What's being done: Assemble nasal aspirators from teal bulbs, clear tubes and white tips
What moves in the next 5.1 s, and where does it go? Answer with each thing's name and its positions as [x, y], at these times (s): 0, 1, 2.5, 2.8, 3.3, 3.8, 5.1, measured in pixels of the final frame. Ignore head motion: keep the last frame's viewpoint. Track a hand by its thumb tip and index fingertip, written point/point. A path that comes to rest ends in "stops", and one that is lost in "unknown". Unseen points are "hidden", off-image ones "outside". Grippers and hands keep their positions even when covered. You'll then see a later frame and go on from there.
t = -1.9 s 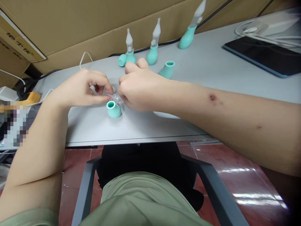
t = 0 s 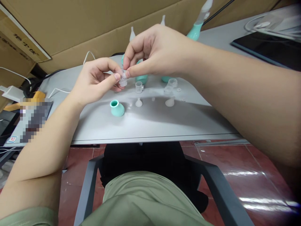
clear tube: [122, 79] [123, 70] [122, 70] [121, 67] [126, 64] [123, 57] [123, 66]
teal bulb: [117, 109] [117, 109] [117, 109] [117, 109] [117, 109] [117, 109] [113, 77]
left hand: [131, 75]/[120, 77] [129, 70]/[118, 73] [128, 70]/[117, 74] [124, 74]/[115, 64] [118, 93]/[117, 91] [110, 111]/[115, 98] [129, 83]/[117, 88]
right hand: [127, 72]/[125, 72] [119, 73]/[120, 73] [116, 77]/[125, 72] [123, 73]/[125, 73] [127, 70]/[127, 71] [126, 66]/[119, 60] [119, 55]/[125, 57]

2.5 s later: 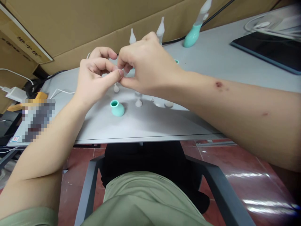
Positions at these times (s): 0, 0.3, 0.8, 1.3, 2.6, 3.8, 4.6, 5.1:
clear tube: [122, 71] [122, 68] [127, 65] [123, 58] [123, 67] [120, 70] [119, 71] [110, 55]
teal bulb: [117, 109] [117, 109] [117, 109] [117, 109] [113, 78] [113, 79] [113, 81] [104, 70]
left hand: [128, 71]/[117, 75] [124, 75]/[116, 65] [119, 94]/[117, 91] [110, 111]/[115, 98] [129, 84]/[117, 89] [133, 78]/[119, 88] [131, 80]/[118, 89] [122, 57]/[109, 69]
right hand: [117, 78]/[125, 73] [123, 74]/[125, 74] [127, 71]/[127, 72] [127, 67]/[119, 62] [119, 57]/[125, 58] [114, 74]/[126, 65] [110, 78]/[124, 71] [108, 57]/[120, 57]

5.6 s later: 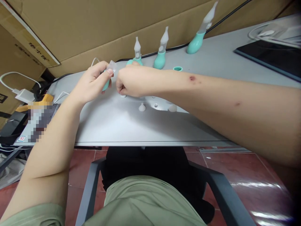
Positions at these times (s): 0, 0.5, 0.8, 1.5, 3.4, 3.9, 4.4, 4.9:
white nozzle tip: [123, 95] [135, 67] [134, 70] [133, 76] [114, 62] [118, 62] stops
clear tube: [111, 67] [125, 79] [129, 79] [128, 79] [117, 70] [121, 69] stops
teal bulb: [106, 82] [115, 93] [119, 94] [117, 86] [120, 80] [124, 78] stops
white nozzle tip: [142, 107] [142, 107] [142, 107] [142, 107] [142, 107] [143, 108] [143, 99] [139, 80]
left hand: [118, 64]/[108, 79] [136, 78]/[123, 89] [142, 81]/[127, 91] [135, 81]/[127, 91] [125, 79]/[117, 64] [143, 110]/[147, 103] [151, 103]/[140, 100] [138, 78]/[136, 80]
right hand: [120, 97]/[120, 90] [129, 67]/[137, 61] [132, 70]/[136, 66] [131, 76]/[130, 75] unknown

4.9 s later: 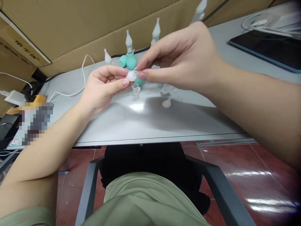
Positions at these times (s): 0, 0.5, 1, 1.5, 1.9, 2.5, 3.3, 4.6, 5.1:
white nozzle tip: [132, 76] [131, 77] [133, 82] [133, 84] [133, 84] [132, 83] [138, 101] stops
clear tube: [136, 90] [136, 90] [136, 90] [136, 90] [136, 90] [136, 90] [136, 90] [136, 81] [135, 83]
left hand: [130, 74]/[129, 76] [130, 85]/[129, 76] [131, 91]/[132, 81] [132, 95]/[135, 82] [135, 93]/[133, 85] [133, 94]/[132, 81] [133, 102]/[146, 100] [135, 83]/[136, 85] [135, 82]/[134, 83]
right hand: [127, 77]/[136, 77] [132, 77]/[133, 79] [133, 82]/[136, 83] [130, 86]/[136, 84] [128, 89]/[137, 82] [127, 90]/[136, 83] unknown

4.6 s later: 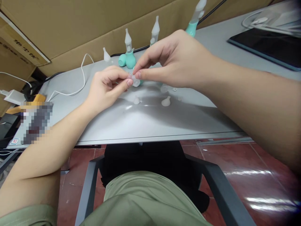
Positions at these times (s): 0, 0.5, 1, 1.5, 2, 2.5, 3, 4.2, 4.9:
clear tube: [135, 80] [134, 82] [134, 84] [135, 85] [135, 84] [132, 76] [131, 76] [144, 44] [144, 49]
teal bulb: [134, 71] [134, 71] [134, 71] [134, 71] [134, 71] [134, 71] [134, 71] [134, 71] [137, 78]
left hand: [134, 82]/[135, 83] [135, 81]/[134, 82] [136, 82]/[133, 84] [138, 85]/[133, 86] [138, 84]/[133, 85] [134, 84]/[132, 78] [128, 72]/[124, 79] [129, 75]/[128, 56] [134, 81]/[139, 72]
right hand: [135, 75]/[131, 77] [133, 80]/[133, 78] [133, 82]/[136, 81] [129, 85]/[134, 81] [129, 88]/[135, 81] [131, 82]/[137, 80] [132, 81]/[138, 80] [144, 58]/[143, 55] unknown

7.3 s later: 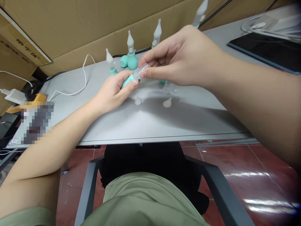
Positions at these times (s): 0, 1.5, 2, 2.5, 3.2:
white nozzle tip: [138, 101] hidden [141, 68] [141, 71] [141, 76]
clear tube: [139, 72] [131, 75] [134, 76] [136, 78] [135, 81]
teal bulb: [128, 82] [120, 82] [123, 87] stops
left hand: [142, 79]/[137, 86] [134, 78]/[129, 82] [139, 79]/[132, 87] [139, 79]/[134, 88] [138, 82]/[132, 93]

